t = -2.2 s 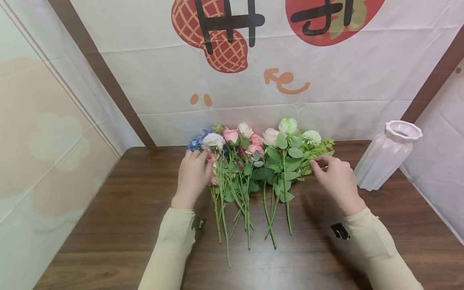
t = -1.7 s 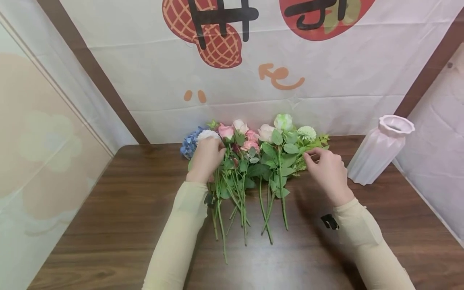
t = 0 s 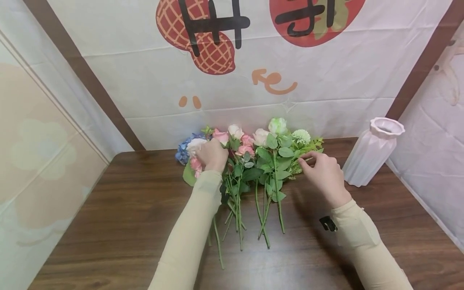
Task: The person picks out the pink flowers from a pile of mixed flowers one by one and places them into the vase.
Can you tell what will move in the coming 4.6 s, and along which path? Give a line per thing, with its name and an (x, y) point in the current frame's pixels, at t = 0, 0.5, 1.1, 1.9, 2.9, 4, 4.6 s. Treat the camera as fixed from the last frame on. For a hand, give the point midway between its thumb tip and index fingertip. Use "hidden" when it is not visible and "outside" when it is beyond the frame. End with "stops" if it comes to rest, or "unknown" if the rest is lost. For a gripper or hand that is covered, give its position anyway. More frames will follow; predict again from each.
single pink rose: (221, 139) (221, 136) (217, 125) (203, 114) (216, 116) (222, 121) (223, 120)
left hand: (213, 151) (213, 148) (212, 139) (201, 129) (221, 127) (229, 131) (230, 130)
right hand: (289, 159) (291, 158) (286, 150) (286, 134) (257, 132) (245, 146) (244, 145)

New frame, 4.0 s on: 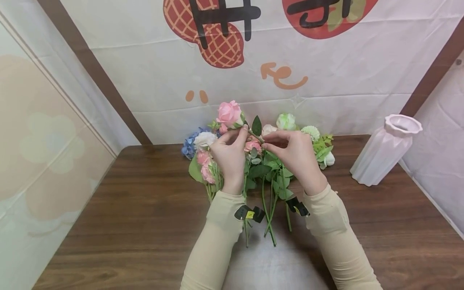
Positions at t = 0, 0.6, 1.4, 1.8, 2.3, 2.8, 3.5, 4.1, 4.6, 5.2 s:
single pink rose: (231, 117) (231, 116) (248, 106) (266, 93) (286, 76) (306, 59) (378, 30) (405, 43) (399, 57) (400, 72)
left hand: (237, 127) (238, 127) (231, 131) (214, 132) (198, 138) (183, 145) (167, 154) (157, 154) stops
right hand: (253, 142) (252, 142) (267, 132) (287, 117) (306, 99) (331, 80) (380, 68) (389, 85) (387, 98) (388, 111)

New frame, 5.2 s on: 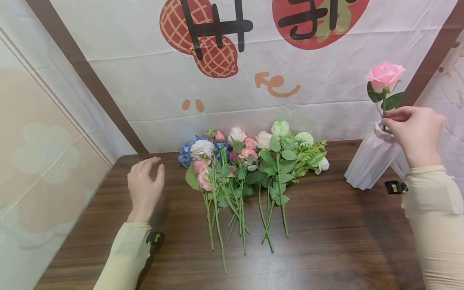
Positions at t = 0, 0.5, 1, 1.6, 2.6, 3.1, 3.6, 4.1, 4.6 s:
single pink rose: (384, 80) (384, 87) (381, 93) (399, 104) (401, 109) stops
left hand: (151, 162) (151, 162) (152, 163) (151, 163) (168, 158) (196, 151) (219, 147) (232, 153) (235, 165)
right hand: (375, 116) (374, 123) (374, 119) (378, 113) (357, 113) (317, 122) (291, 133) (282, 137) (278, 141)

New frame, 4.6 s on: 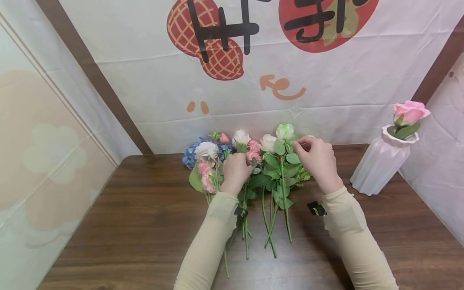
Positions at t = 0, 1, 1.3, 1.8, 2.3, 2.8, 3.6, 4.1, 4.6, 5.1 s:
pink multi-bloom flower stem: (247, 167) (245, 167) (246, 168) (245, 168) (244, 163) (242, 158) stops
left hand: (239, 167) (234, 171) (233, 171) (238, 173) (236, 166) (234, 157) (234, 151) (234, 154) (230, 150) (234, 154)

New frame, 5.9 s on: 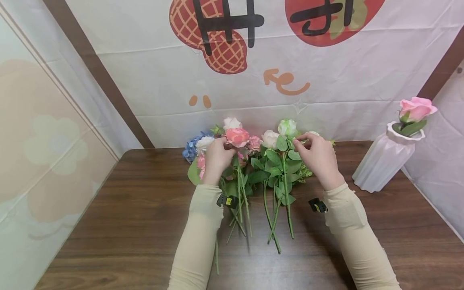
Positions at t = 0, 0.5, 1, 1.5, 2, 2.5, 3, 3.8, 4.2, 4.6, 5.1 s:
pink multi-bloom flower stem: (237, 151) (232, 150) (228, 150) (227, 153) (233, 156) (230, 157) (229, 159) (231, 156) (237, 150) (238, 149) (233, 141)
left hand: (225, 148) (226, 144) (219, 139) (216, 145) (224, 150) (218, 153) (219, 176) (219, 168) (223, 153) (222, 153) (219, 145)

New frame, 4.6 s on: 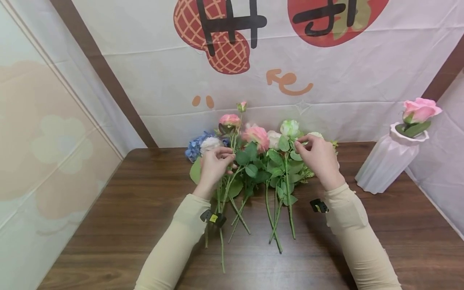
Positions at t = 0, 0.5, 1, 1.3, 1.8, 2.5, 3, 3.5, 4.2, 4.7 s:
pink multi-bloom flower stem: (240, 148) (235, 141) (237, 132) (240, 127) (243, 119) (247, 123) (251, 125) (252, 124) (270, 112) (299, 93)
left hand: (224, 152) (221, 144) (225, 137) (229, 132) (235, 127) (242, 132) (245, 135) (245, 135) (238, 141) (220, 147)
right hand: (285, 142) (284, 143) (284, 143) (284, 139) (272, 135) (260, 139) (262, 140) (263, 139) (280, 129) (308, 112)

